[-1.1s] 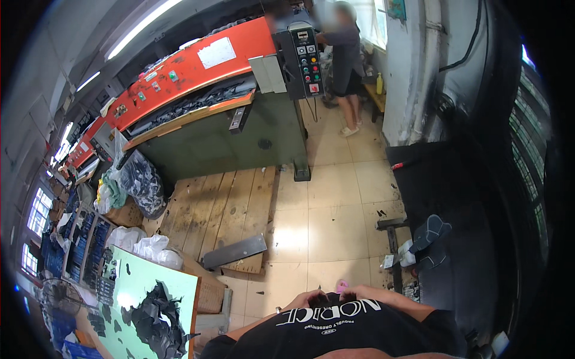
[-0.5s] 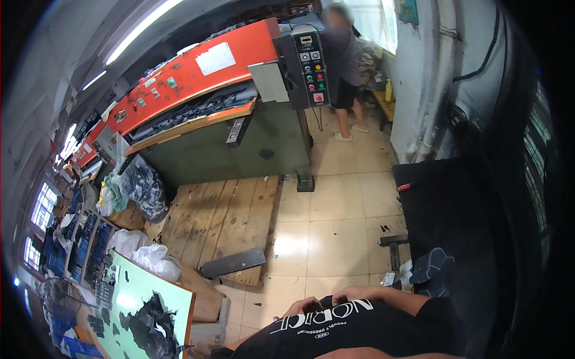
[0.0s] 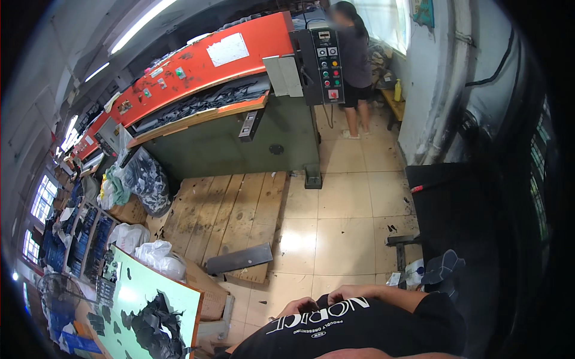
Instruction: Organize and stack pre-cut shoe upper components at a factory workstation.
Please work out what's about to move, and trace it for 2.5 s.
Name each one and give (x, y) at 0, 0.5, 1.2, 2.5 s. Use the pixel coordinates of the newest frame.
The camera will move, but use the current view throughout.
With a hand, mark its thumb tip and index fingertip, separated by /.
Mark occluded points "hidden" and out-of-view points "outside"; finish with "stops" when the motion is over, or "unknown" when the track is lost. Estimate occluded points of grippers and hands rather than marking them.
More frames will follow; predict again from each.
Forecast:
black waist pouch with strap: (323, 301) (297, 299) (367, 290) (235, 301)
right hand: (335, 313)/(332, 310) (307, 308)/(307, 307) (387, 250)/(375, 242) (146, 272)/(128, 239)

